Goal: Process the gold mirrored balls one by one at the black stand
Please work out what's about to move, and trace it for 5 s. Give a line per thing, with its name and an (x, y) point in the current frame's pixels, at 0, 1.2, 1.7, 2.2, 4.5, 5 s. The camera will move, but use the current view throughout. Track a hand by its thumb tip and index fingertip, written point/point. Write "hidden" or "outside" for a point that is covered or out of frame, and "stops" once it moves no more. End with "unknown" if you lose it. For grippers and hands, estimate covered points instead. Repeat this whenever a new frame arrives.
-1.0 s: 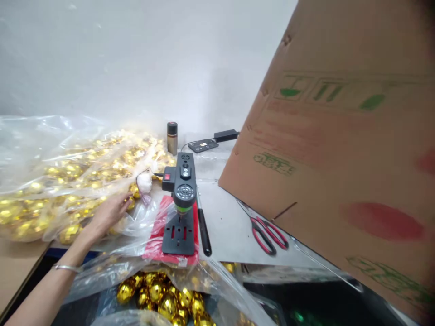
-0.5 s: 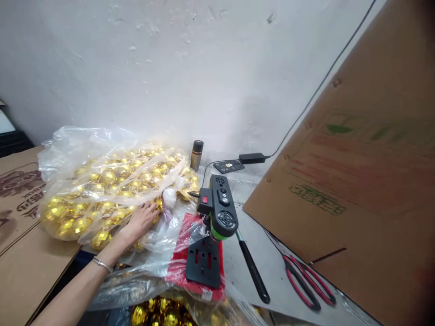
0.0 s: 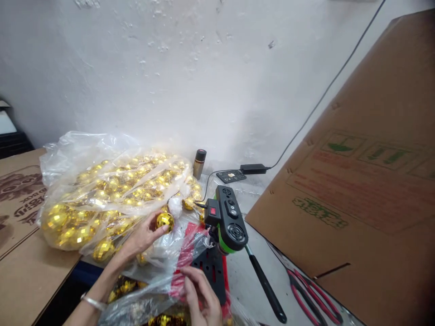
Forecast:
gold mirrored ball: (164, 221) (195, 259) (202, 264) (208, 266) hidden hidden
left hand: (168, 227)/(168, 216) (202, 262)/(195, 249) (204, 274)/(205, 252) (211, 278)/(211, 258) unknown
right hand: (186, 281)/(177, 272) (195, 307)/(189, 294) unknown

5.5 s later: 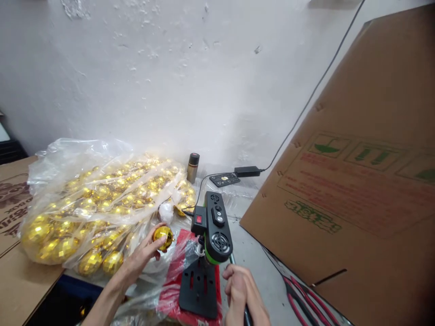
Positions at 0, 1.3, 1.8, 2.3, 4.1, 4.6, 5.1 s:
gold mirrored ball: (163, 237) (201, 276) (201, 276) (201, 275) hidden hidden hidden
gold mirrored ball: hidden hidden hidden hidden (177, 225) (184, 255) (194, 266)
black-handled press lever: (241, 294) (238, 303) (238, 304) (237, 304) (243, 296) (248, 302) (248, 300)
left hand: (165, 233)/(167, 225) (203, 288)/(202, 269) (202, 291)/(202, 268) (202, 290)/(203, 267) (184, 231)/(179, 218) (180, 244)/(184, 242) (197, 269)/(191, 255)
right hand: (237, 272)/(222, 298) (236, 289)/(220, 302) (235, 292)/(220, 306) (234, 292)/(219, 306) (240, 273)/(220, 289) (239, 269)/(226, 291) (241, 265)/(228, 290)

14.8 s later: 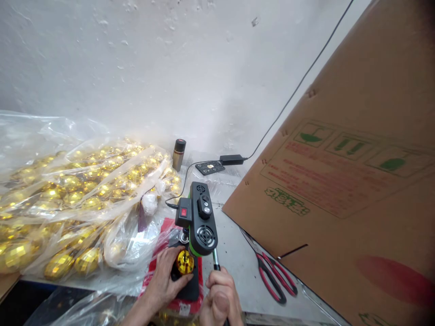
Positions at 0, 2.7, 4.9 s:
gold mirrored ball: hidden (157, 222) (184, 263)
left hand: (188, 273)/(185, 251) (161, 217)/(160, 213) (187, 273)/(186, 256)

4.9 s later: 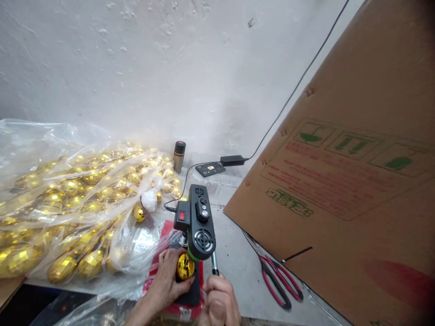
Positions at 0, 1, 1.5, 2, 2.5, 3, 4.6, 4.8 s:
gold mirrored ball: (139, 213) (139, 213) (140, 214) (149, 223) (175, 261) (182, 265) (186, 267) (186, 267)
black-handled press lever: (218, 294) hidden hidden (222, 295) (234, 296) (231, 302) (220, 293) (220, 294)
left hand: (188, 277)/(188, 259) (186, 292)/(185, 264) (134, 213)/(139, 211) (156, 219)/(154, 217) (178, 269)/(177, 246) (183, 276)/(185, 251) (187, 282)/(189, 260) (188, 282)/(190, 258)

